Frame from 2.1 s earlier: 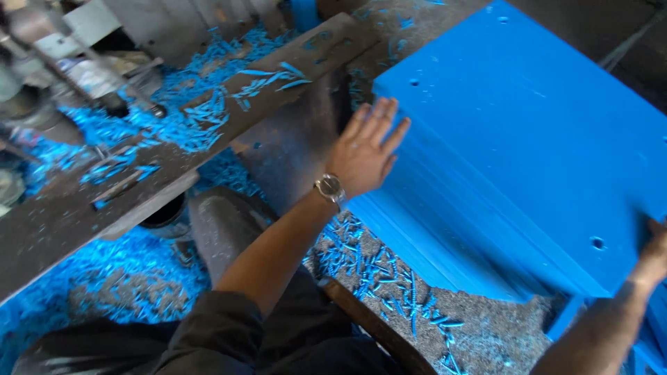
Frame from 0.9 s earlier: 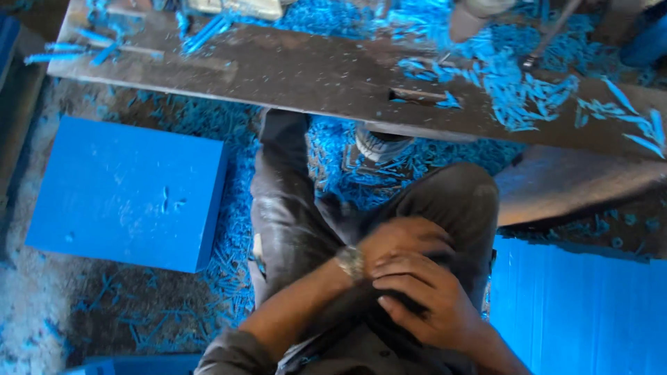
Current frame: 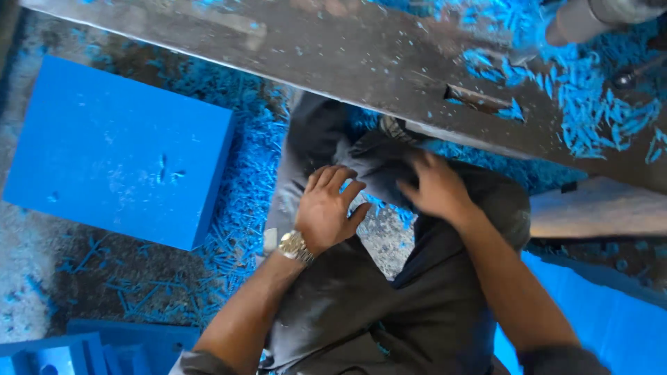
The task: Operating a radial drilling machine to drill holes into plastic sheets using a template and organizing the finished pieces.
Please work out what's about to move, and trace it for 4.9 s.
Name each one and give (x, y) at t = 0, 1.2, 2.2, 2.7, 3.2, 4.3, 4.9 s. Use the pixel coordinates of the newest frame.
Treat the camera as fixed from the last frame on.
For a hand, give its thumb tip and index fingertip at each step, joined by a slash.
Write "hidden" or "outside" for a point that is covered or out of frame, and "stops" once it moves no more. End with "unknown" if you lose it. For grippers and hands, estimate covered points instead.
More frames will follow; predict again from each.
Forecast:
scuffed blue plastic sheet: (120, 151) (120, 151) (120, 151) (120, 151) (120, 178) (156, 235) (224, 204)
left hand: (368, 206)/(363, 184) (401, 205)/(389, 192) (404, 195)/(395, 181) (246, 196)/(220, 190) (199, 248)/(136, 255) (199, 312)/(233, 309) (187, 238)/(188, 247)
right hand: (399, 187)/(410, 158) (412, 196)/(413, 155) (400, 171)/(411, 143) (249, 216)/(249, 205) (230, 257)/(238, 242) (208, 268)/(215, 262) (247, 270)/(254, 263)

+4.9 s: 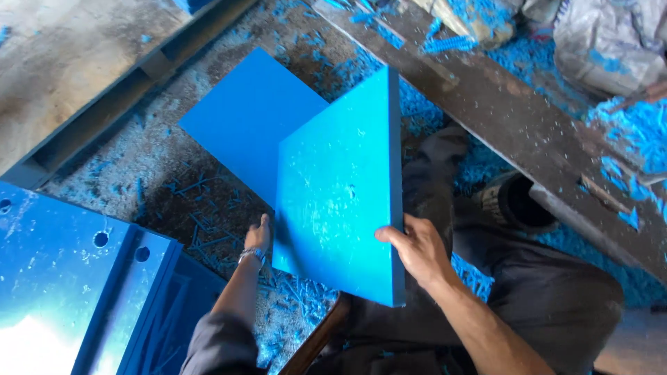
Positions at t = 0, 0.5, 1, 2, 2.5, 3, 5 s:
scuffed blue plastic sheet: (339, 193) (346, 207) (380, 234) (466, 307) (451, 295) (438, 285) (467, 205)
brown template board marked 40x50: (644, 335) (644, 335) (644, 335) (644, 335) (644, 335) (638, 357) (575, 357)
left hand: (268, 214)/(257, 224) (259, 215)/(258, 232) (263, 207)/(274, 221) (323, 269)/(329, 252) unknown
right hand: (382, 233)/(380, 234) (405, 229)/(400, 231) (499, 312)/(478, 314) outside outside/(609, 373) outside outside

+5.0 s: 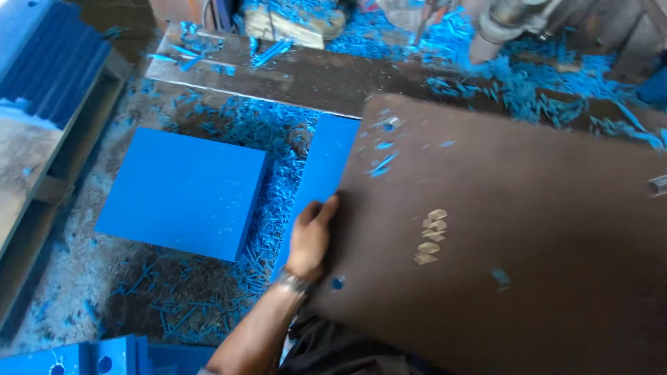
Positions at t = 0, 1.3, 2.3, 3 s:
brown template board marked 40x50: (495, 240) (410, 235) (410, 231) (416, 229)
left hand: (332, 201)/(337, 204) (268, 230)/(265, 247) (279, 211)/(275, 223) (283, 216)/(272, 232)
right hand: (643, 275)/(622, 271) (524, 264)/(520, 268) (522, 238)/(529, 254) (521, 238)/(533, 259)

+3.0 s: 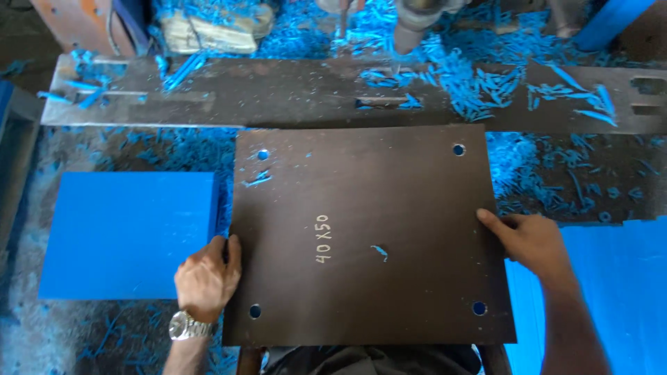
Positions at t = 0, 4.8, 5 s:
brown template board marked 40x50: (365, 235) (312, 234) (314, 233)
left hand: (232, 238)/(223, 257) (180, 308)/(182, 306) (185, 279)/(186, 282)
right hand: (482, 214)/(497, 232) (362, 115)/(369, 93) (353, 112)/(365, 97)

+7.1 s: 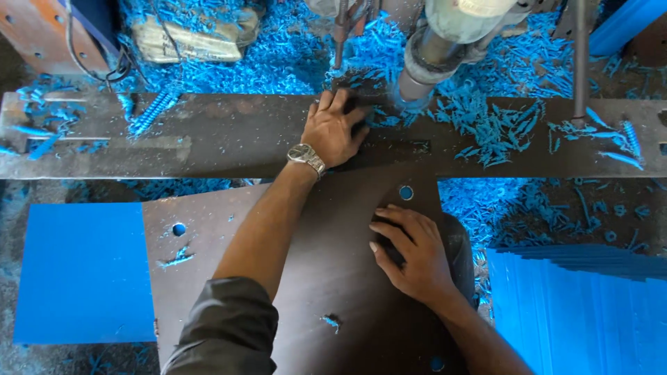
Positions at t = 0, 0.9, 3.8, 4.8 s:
left hand: (364, 131)/(363, 107) (336, 154)/(328, 143) (407, 150)/(393, 132) (504, 192)/(489, 164)
right hand: (375, 246)/(375, 225) (510, 23)/(518, 18) unknown

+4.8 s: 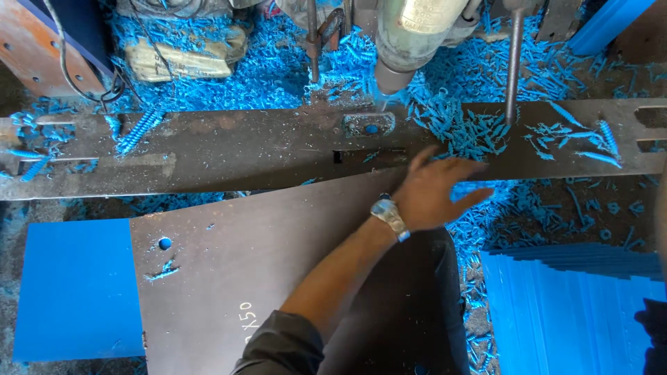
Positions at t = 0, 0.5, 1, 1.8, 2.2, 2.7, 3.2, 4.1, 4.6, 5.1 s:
brown template board marked 40x50: (292, 290) (292, 290) (288, 288) (283, 282) (285, 256) (293, 229) (291, 238) (297, 236) (295, 241) (300, 242)
metal drill feed lever: hidden hidden hidden (485, 78) (485, 78) (485, 78) (485, 78) (485, 78) (485, 78) (580, 63)
left hand: (478, 194)/(464, 167) (273, 288)/(263, 263) (142, 345)/(137, 334) (149, 371)/(147, 348) (146, 331)/(154, 324) outside/(185, 358) unknown

